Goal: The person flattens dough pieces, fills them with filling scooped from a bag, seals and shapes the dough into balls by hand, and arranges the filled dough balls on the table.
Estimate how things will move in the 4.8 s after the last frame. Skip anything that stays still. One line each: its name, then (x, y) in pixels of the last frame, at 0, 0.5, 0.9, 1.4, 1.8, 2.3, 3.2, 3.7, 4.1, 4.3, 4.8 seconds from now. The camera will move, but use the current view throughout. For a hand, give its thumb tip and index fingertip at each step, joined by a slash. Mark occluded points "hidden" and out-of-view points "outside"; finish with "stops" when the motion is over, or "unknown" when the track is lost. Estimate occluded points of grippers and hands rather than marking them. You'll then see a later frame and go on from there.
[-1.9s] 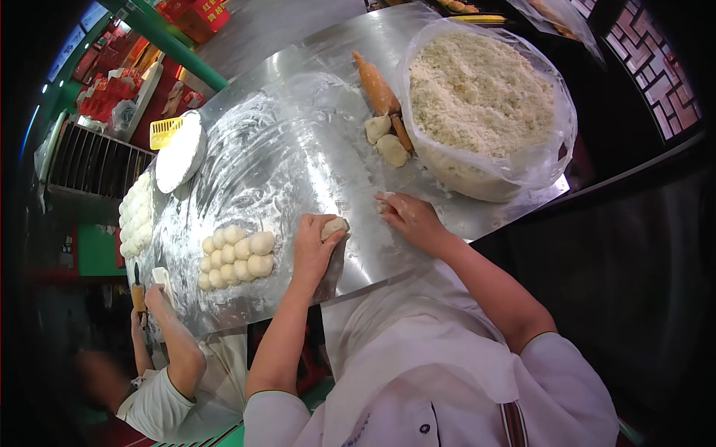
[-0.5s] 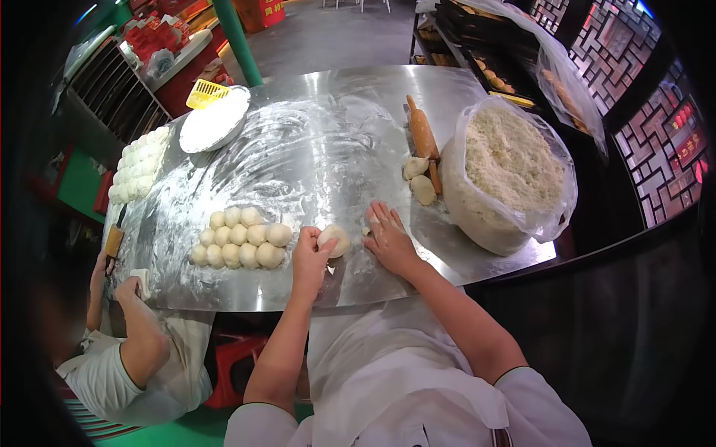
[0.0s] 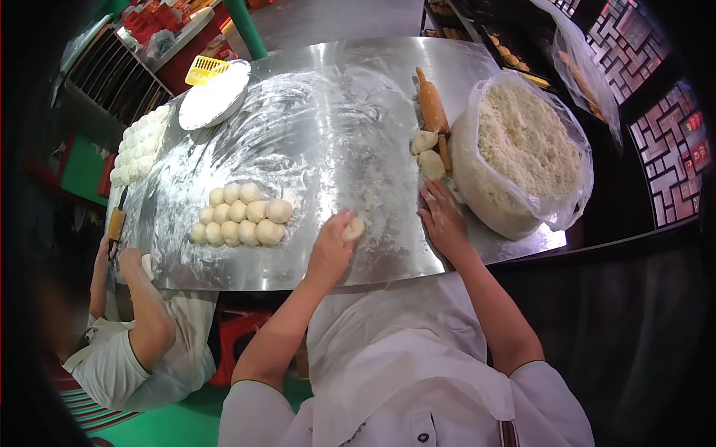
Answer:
dough piece: (354, 228) (384, 204) (405, 197) (360, 221) (329, 199) (331, 208) (347, 221) (353, 225) stops
left hand: (354, 242)/(349, 214) (381, 208)/(388, 193) (401, 203)/(413, 191) (356, 232)/(371, 215) (330, 195)/(331, 184) (332, 219)/(328, 196) (353, 219)/(356, 207) (356, 212)/(362, 211) (359, 215)/(362, 212) stops
right hand: (423, 212)/(425, 193) (424, 212)/(425, 194) (425, 210)/(426, 192) (425, 211)/(424, 193) (336, 284)/(326, 261) (400, 208)/(402, 186) (402, 211)/(403, 190) (369, 216)/(368, 209) (515, 104)/(516, 106) (515, 117)/(510, 106) (488, 122)/(484, 106)

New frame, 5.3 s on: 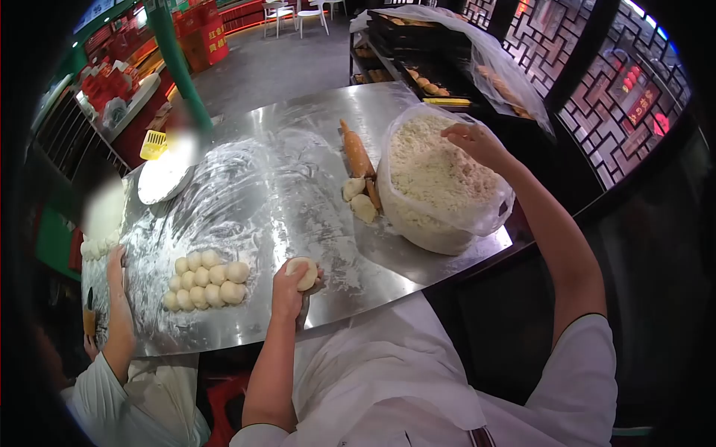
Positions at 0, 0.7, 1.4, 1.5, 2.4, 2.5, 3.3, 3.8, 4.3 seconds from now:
dough piece: (302, 273) (302, 272) (418, 148) (433, 149) (436, 139) (433, 144) (331, 223) (324, 250) (327, 252)
left hand: (306, 265)/(308, 261) (304, 265)/(307, 260) (423, 134)/(419, 135) (438, 134)/(432, 137) (444, 139)/(435, 134) (428, 119)/(429, 128) (328, 222)/(338, 215) (319, 252)/(332, 247) (309, 237)/(344, 247)
right hand: (448, 143)/(440, 139) (418, 170)/(429, 168) (452, 167)/(451, 144) (451, 169)/(451, 145) (454, 166)/(458, 138) (445, 172)/(456, 139) (330, 222)/(323, 211) (323, 259)/(319, 244) (324, 249)/(331, 242)

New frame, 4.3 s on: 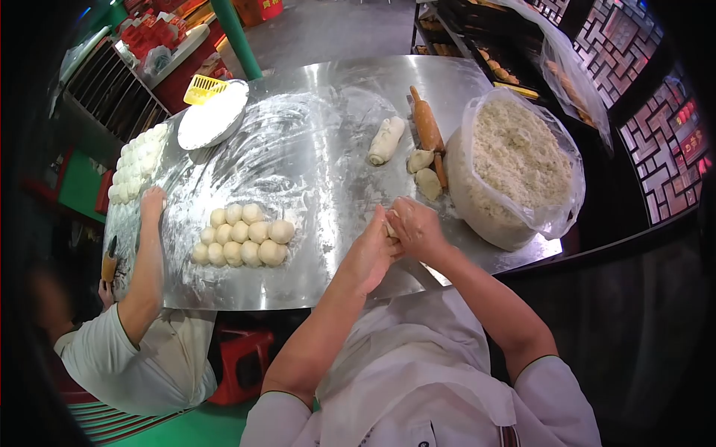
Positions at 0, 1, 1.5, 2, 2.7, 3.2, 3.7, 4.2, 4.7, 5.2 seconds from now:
dough piece: (390, 227) (299, 235) (365, 259) (368, 261) (303, 229) (271, 213) stops
dough piece: (428, 184) (428, 184) (428, 184) (428, 184) (428, 184) (425, 185) (350, 239) (352, 232) (355, 226) (304, 237)
left hand: (375, 208)/(410, 224) (270, 208)/(288, 221) (345, 220)/(374, 220) (355, 224)/(381, 242) (315, 190)/(305, 181) (429, 193)/(425, 173) (357, 224)/(360, 206) (368, 205)/(361, 178) (355, 218)/(352, 220) (307, 232)/(305, 219)
right hand: (387, 222)/(395, 216) (319, 309)/(314, 273) (403, 230)/(405, 213) (387, 227)/(389, 227) (443, 233)/(444, 233) (443, 236)/(444, 231) (417, 213)/(423, 189) (423, 218)/(423, 204) (361, 227)/(362, 218) (323, 271)/(315, 237)

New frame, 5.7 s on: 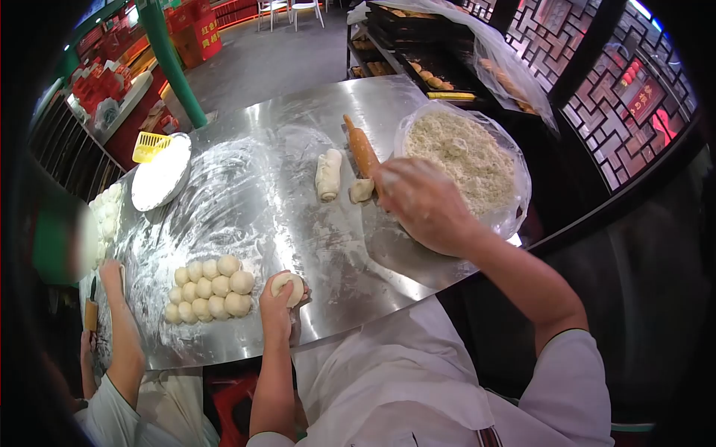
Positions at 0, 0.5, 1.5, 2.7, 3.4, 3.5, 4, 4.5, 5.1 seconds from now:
dough piece: (288, 289) (289, 288) (289, 287) (346, 210) (449, 157) (447, 150) (442, 156) (366, 182) (313, 264)
left hand: (290, 283)/(290, 274) (290, 283)/(291, 275) (292, 282)/(294, 276) (358, 197)/(362, 188) (459, 139)/(453, 141) (469, 152)/(456, 147) (455, 144)/(448, 136) (361, 162)/(368, 158) (305, 264)/(317, 252)
right hand: (378, 203)/(378, 172) (415, 160)/(423, 151) (445, 162)/(458, 161) (454, 168)/(453, 162) (462, 173)/(461, 142) (456, 173)/(456, 147) (471, 162)/(466, 145) (389, 219)/(397, 160) (311, 259)/(307, 254)

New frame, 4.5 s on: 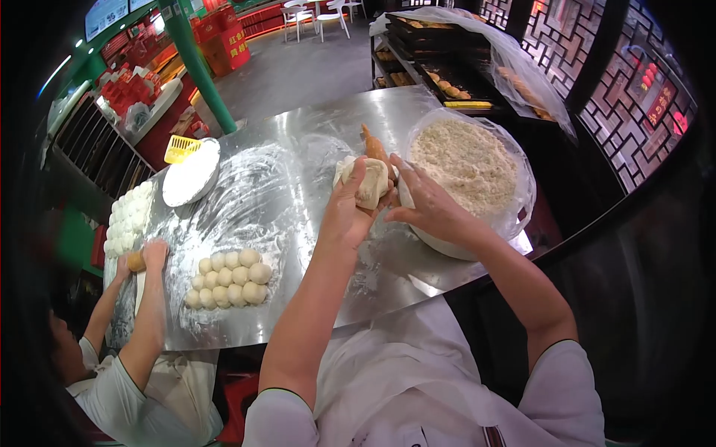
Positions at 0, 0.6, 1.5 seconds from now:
dough piece: (368, 182) (322, 258) (329, 261)
left hand: (361, 164)/(370, 162) (316, 257)/(327, 247) (307, 250)/(341, 256)
right hand: (386, 216)/(396, 162) (321, 253)/(319, 249) (322, 265)/(331, 255)

